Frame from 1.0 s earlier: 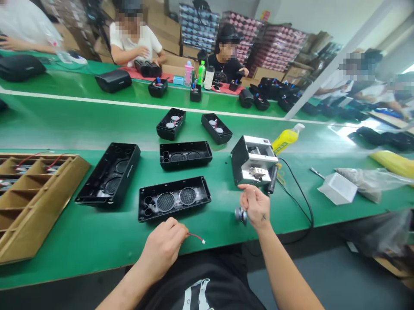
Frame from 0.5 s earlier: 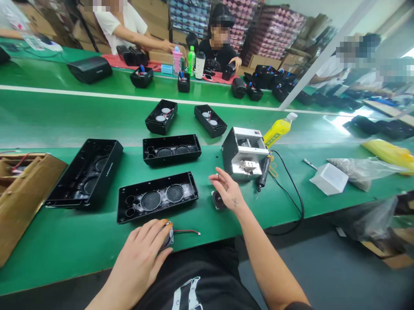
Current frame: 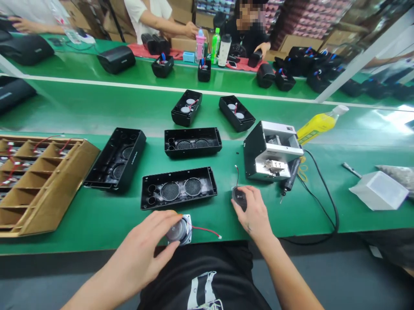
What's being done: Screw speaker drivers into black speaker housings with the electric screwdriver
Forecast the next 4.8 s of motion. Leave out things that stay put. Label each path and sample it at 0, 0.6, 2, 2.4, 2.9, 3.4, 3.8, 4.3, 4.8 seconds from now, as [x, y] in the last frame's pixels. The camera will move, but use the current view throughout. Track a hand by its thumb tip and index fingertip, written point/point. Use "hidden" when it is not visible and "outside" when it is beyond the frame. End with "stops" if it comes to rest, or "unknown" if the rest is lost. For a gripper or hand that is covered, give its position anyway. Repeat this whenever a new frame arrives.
silver speaker driver with red wire: [179, 230] [166, 194] [168, 188] [171, 189] [171, 188] [171, 189] [171, 189] [169, 184] [210, 188]
silver speaker driver with red wire: [239, 198] [253, 210] [197, 186] [194, 189] [196, 190] [196, 191] [196, 191] [226, 193] [226, 193]
left hand: [175, 235]/[182, 219] [160, 205]/[157, 185] [169, 192]/[168, 183] [171, 192]/[168, 191] [171, 193]/[169, 190] [170, 194]/[169, 192] [170, 194]/[169, 192] [166, 192]/[171, 184] [184, 194]/[193, 182]
right hand: [235, 199]/[238, 191] [267, 204]/[263, 200] [197, 192]/[192, 174] [195, 193]/[191, 181] [194, 193]/[191, 181] [193, 192]/[191, 182] [194, 192]/[190, 180] [230, 172]/[225, 166] [288, 169]/[293, 172]

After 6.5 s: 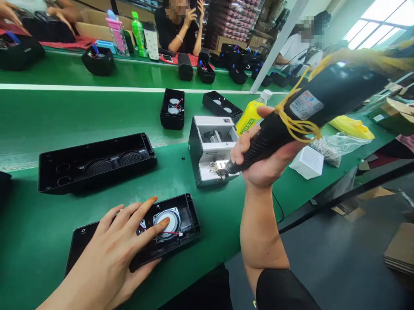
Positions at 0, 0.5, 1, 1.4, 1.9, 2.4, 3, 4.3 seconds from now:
black electric screwdriver with yellow bands: [304, 112] [246, 137] [188, 162] [184, 151] [184, 148] [165, 160] [224, 141] [256, 157]
left hand: [149, 245]/[167, 222] [153, 248]/[167, 223] [157, 248]/[166, 222] [157, 248]/[167, 222] [156, 247]/[167, 223] [155, 247]/[166, 223] [161, 251]/[167, 220] [176, 227]/[180, 218]

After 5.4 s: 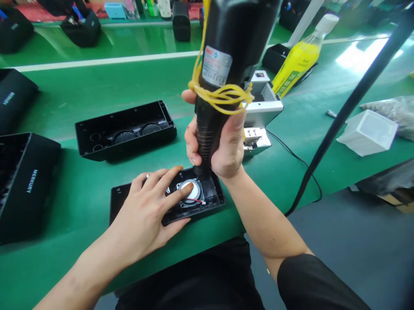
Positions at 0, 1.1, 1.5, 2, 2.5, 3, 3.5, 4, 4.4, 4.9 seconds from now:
black electric screwdriver with yellow bands: [220, 82] hidden outside hidden [123, 92] [128, 103] [135, 123] [139, 129] hidden [412, 10]
left hand: [185, 210]/[190, 189] [179, 209]/[191, 188] [167, 214]/[183, 194] [164, 224]/[182, 199] [170, 225]/[183, 196] [170, 223]/[182, 196] [168, 224]/[183, 195] [168, 223]/[181, 196] [170, 220]/[181, 200] [171, 221]/[181, 199]

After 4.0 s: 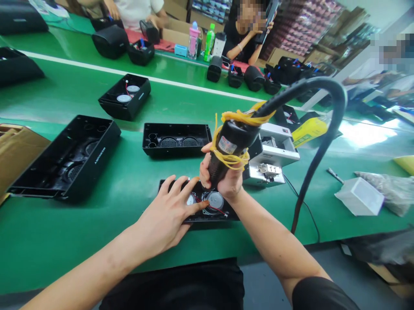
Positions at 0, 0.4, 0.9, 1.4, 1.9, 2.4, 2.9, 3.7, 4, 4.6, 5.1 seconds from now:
black electric screwdriver with yellow bands: [228, 151] [365, 139] [378, 140] [378, 139] [393, 148] [291, 122] [234, 135] [215, 140] [209, 147] [406, 136] [379, 140]
left hand: [190, 224]/[209, 203] [190, 222]/[208, 206] [189, 224]/[208, 205] [190, 223]/[209, 205] [179, 211]/[187, 195] [179, 210]/[184, 194] [182, 210]/[184, 195] [180, 207]/[184, 194] stops
right hand: [240, 160]/[203, 151] [379, 149]/[308, 124] outside/[344, 128] outside/[350, 125] outside/[347, 133] [314, 133]/[254, 114] [246, 140]/[211, 163] [226, 156]/[198, 164] [222, 157]/[198, 172] outside/[344, 124] outside/[345, 132]

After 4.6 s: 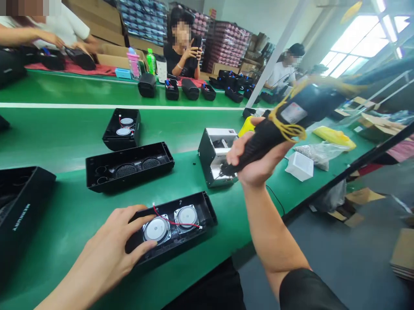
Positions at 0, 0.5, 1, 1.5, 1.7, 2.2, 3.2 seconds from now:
black electric screwdriver with yellow bands: [279, 127] [278, 129] [279, 127] [278, 132] [284, 135] [126, 148] [105, 170]
left hand: [151, 234]/[154, 219] [151, 234]/[154, 219] [151, 234]/[153, 219] [149, 238]/[152, 216] [139, 252]/[148, 225] [138, 261]/[151, 234] [139, 260]/[151, 234]
right hand: [295, 133]/[250, 124] [296, 131]/[261, 127] [298, 128]/[260, 127] [300, 133]/[258, 129] [310, 132]/[257, 126] [137, 157]/[106, 141] [108, 176]/[93, 176]

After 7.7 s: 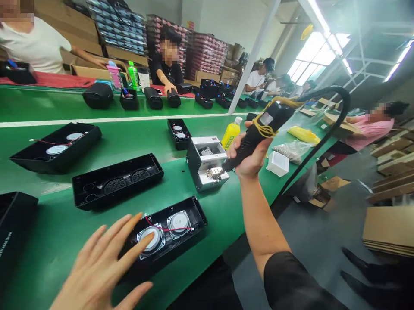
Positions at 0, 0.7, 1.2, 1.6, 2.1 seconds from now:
black electric screwdriver with yellow bands: [260, 131] [249, 138] [260, 155] [216, 172] [203, 180]
right hand: [277, 135]/[244, 136] [261, 142]/[233, 138] [279, 132]/[260, 128] [230, 165]/[207, 163] [210, 179]/[193, 172]

